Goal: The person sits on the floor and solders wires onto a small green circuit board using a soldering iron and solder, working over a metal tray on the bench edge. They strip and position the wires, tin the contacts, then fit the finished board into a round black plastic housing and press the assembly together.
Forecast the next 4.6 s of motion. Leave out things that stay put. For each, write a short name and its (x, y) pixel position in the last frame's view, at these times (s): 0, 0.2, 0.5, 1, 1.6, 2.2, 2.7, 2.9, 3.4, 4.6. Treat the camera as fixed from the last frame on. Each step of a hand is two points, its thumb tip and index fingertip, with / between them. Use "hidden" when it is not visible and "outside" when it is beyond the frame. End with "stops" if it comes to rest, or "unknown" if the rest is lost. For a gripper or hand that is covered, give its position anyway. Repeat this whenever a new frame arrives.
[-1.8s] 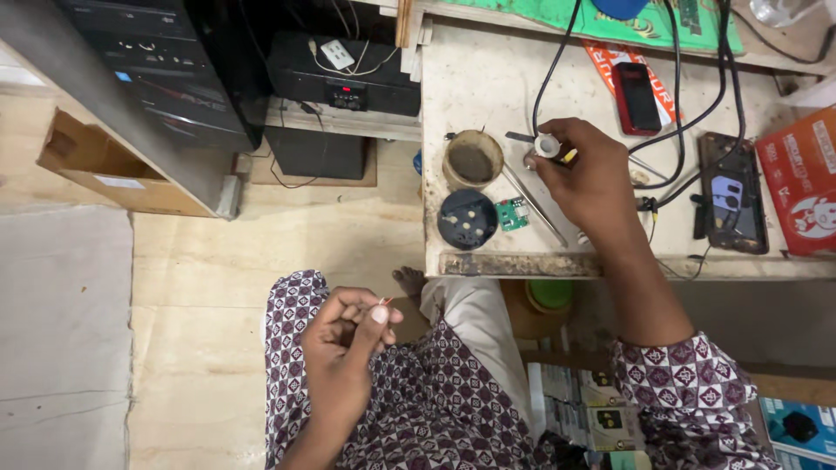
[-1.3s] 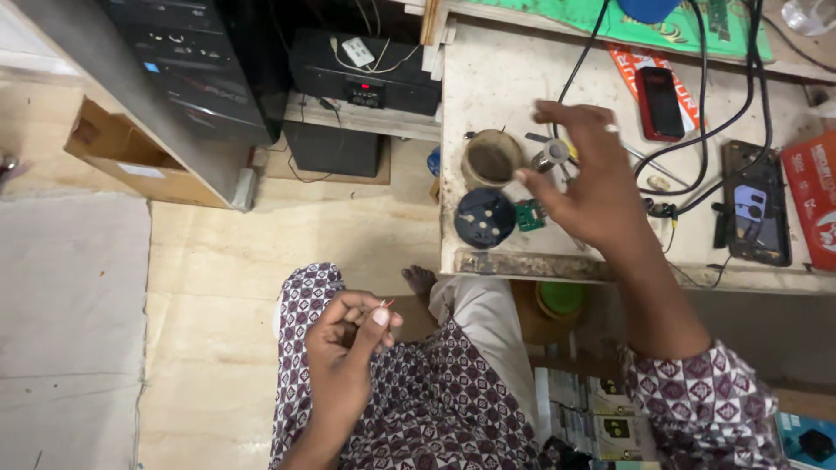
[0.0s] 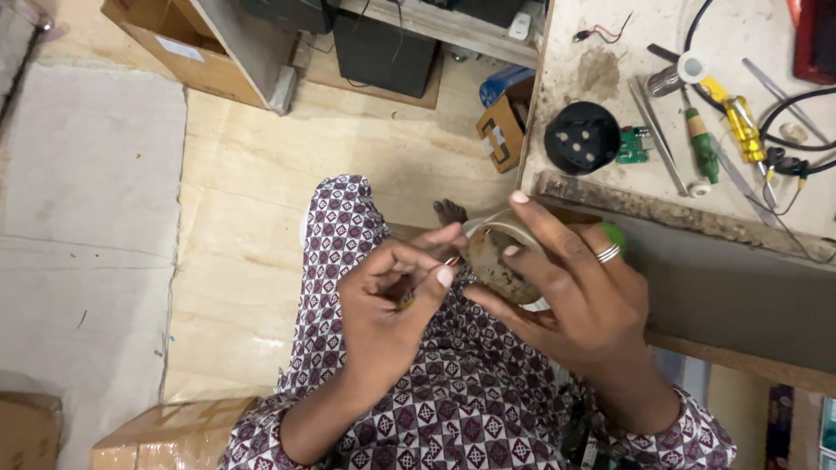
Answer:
round tan flux tub: (504, 258) (506, 259) (512, 254) (508, 265) (512, 263) (508, 266) (523, 273) (535, 273) (568, 277) (607, 287)
small yellow component with wire leads: (448, 264) (464, 265) (471, 265) (469, 272) (474, 273) (477, 274) (492, 280) (504, 280) (530, 283) (549, 296)
left hand: (444, 273)/(441, 270) (462, 273)/(451, 285) (469, 275)/(459, 283) (469, 279)/(460, 290) (474, 277)/(464, 293) (476, 279)/(471, 288) (490, 289)/(485, 298) (499, 291)/(495, 298) (524, 294)/(518, 306) (544, 303)/(540, 310)
right hand: (470, 291)/(521, 253) (475, 291)/(516, 254) (498, 299)/(507, 259) (511, 303)/(496, 274) (525, 303)/(497, 269) (529, 306)/(499, 272) (546, 315)/(519, 279) (552, 313)/(528, 280) (575, 320)/(566, 286) (580, 335)/(657, 289)

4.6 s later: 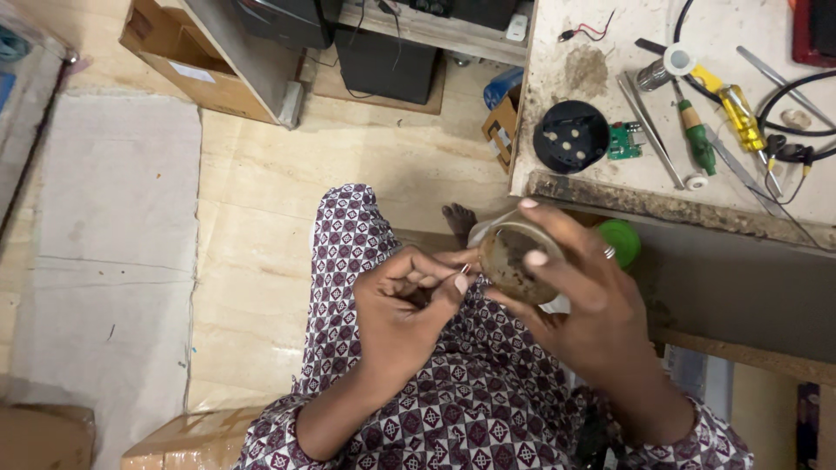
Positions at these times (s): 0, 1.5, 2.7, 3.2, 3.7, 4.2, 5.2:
round tan flux tub: (520, 260) outside stops
small yellow component with wire leads: (464, 270) (479, 273) (535, 283) (465, 233) (372, 254) (428, 234) (488, 228)
left hand: (460, 277)/(455, 283) (477, 283)/(474, 276) (529, 295)/(526, 285) (460, 237)/(464, 232) (384, 252)/(382, 246) (425, 239)/(422, 232) (501, 225)/(500, 215)
right hand: (490, 305)/(532, 249) (552, 155)/(606, 72) (547, 292)/(547, 285) outside unknown

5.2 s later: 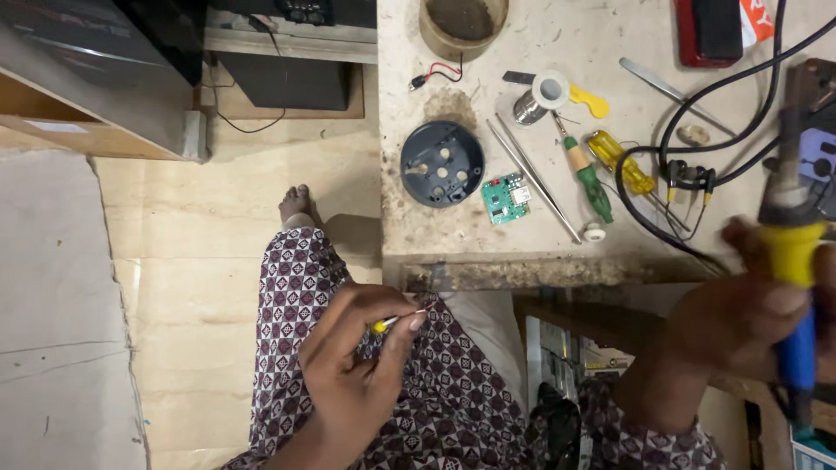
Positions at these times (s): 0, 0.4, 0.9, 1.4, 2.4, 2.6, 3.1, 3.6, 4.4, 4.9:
small yellow component with wire leads: (396, 320) (396, 314) (389, 325) (375, 330) (352, 335) (351, 334) (359, 329) (335, 332) (347, 334) (359, 352)
blue and yellow soldering iron: (792, 261) (627, 266) (612, 265) (601, 265) (589, 262) (587, 260) (588, 260) (587, 260) (610, 274) (602, 380)
left hand: (412, 310)/(407, 301) (416, 304)/(407, 294) (410, 313)/(403, 301) (393, 318)/(385, 306) (370, 322)/(364, 317) (371, 322)/(364, 317) (363, 324)/(358, 318) (343, 326)/(332, 321) (368, 325)/(357, 321) (383, 334)/(371, 326)
right hand: (752, 302)/(786, 271) (641, 285)/(661, 268) (615, 285)/(642, 268) (605, 283)/(633, 266) (590, 281)/(620, 264) (588, 277)/(617, 261) (586, 277)/(619, 259) (588, 275)/(614, 262) (600, 290)/(628, 276) (562, 371)/(579, 347)

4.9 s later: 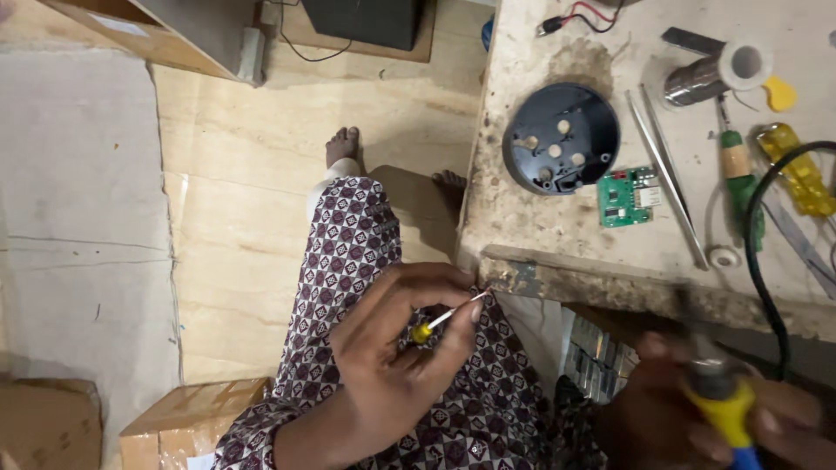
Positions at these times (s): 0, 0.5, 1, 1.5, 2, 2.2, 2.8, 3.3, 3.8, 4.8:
small yellow component with wire leads: (441, 319) (440, 323) (438, 326) (436, 325) (432, 325) (432, 326) (430, 329) (428, 331) (427, 332) (426, 342)
blue and yellow soldering iron: (726, 410) (624, 395) (603, 388) (603, 390) (599, 388) (602, 387) (598, 392) (592, 394) (592, 396) (612, 402)
left hand: (471, 304)/(460, 293) (468, 308)/(463, 297) (470, 311)/(464, 300) (468, 309)/(459, 299) (465, 310)/(456, 300) (464, 309)/(456, 300) (463, 313)/(454, 305) (461, 315)/(452, 305) (460, 317)/(452, 307) (455, 324)/(450, 314)
right hand: (669, 387)/(701, 366) (627, 395)/(647, 375) (604, 395)/(626, 383) (606, 392)/(626, 380) (609, 393)/(629, 379) (617, 378)/(629, 355) (595, 392)/(618, 385) (591, 388)/(613, 385) (594, 392)/(614, 384) (616, 407)/(640, 391)

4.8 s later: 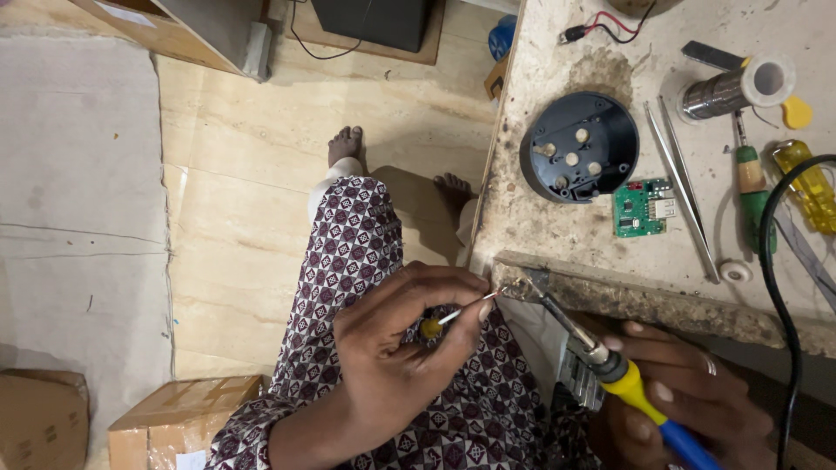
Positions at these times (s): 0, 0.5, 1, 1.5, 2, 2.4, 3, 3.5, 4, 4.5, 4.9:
small yellow component with wire leads: (449, 317) (451, 330) (460, 337) (486, 314) (486, 311) (481, 314) (458, 331) (451, 331) (450, 330) (442, 330) (436, 330)
blue and yellow soldering iron: (628, 386) (641, 393) (623, 398) (613, 398) (604, 391) (603, 391) (601, 390) (602, 390) (599, 386) (639, 396) (656, 404)
left hand: (478, 301)/(474, 290) (479, 312)/(477, 304) (483, 316)/(482, 314) (483, 320)/(476, 326) (483, 322)/(473, 325) (482, 320)/(475, 324) (481, 320)/(472, 324) (479, 320)/(469, 322) (477, 320)/(466, 321) (470, 319)/(464, 317) (457, 323)/(458, 312)
right hand: (631, 391)/(657, 375) (647, 400)/(677, 384) (628, 403)/(651, 386) (612, 396)/(638, 389) (602, 393)/(630, 384) (601, 389)/(630, 382) (600, 382)/(627, 379) (601, 376)/(627, 379) (608, 380)/(634, 383) (646, 403)/(678, 388) (648, 408)/(669, 386)

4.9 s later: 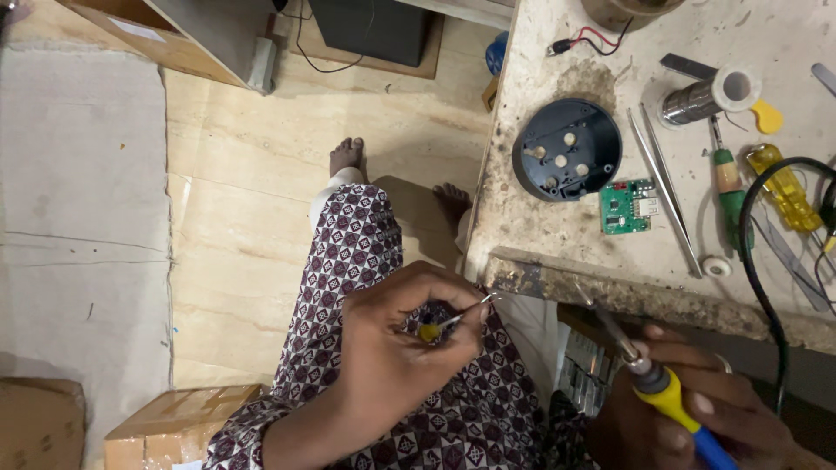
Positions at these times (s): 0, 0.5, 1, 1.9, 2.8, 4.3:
small yellow component with wire leads: (451, 322) (445, 307) (444, 309) (443, 311) (522, 337) (533, 358)
blue and yellow soldering iron: (665, 396) (656, 383) (599, 382) (592, 379) (629, 320) (621, 311)
left hand: (471, 316)/(472, 304) (467, 300)/(468, 291) (467, 305)/(469, 290) (467, 305)/(466, 296) (507, 345)/(503, 334) (517, 369)/(513, 363)
right hand: (657, 400)/(677, 378) (649, 388)/(686, 374) (604, 388)/(631, 375) (594, 385)/(614, 373) (548, 368)/(618, 347) (559, 385)/(621, 346)

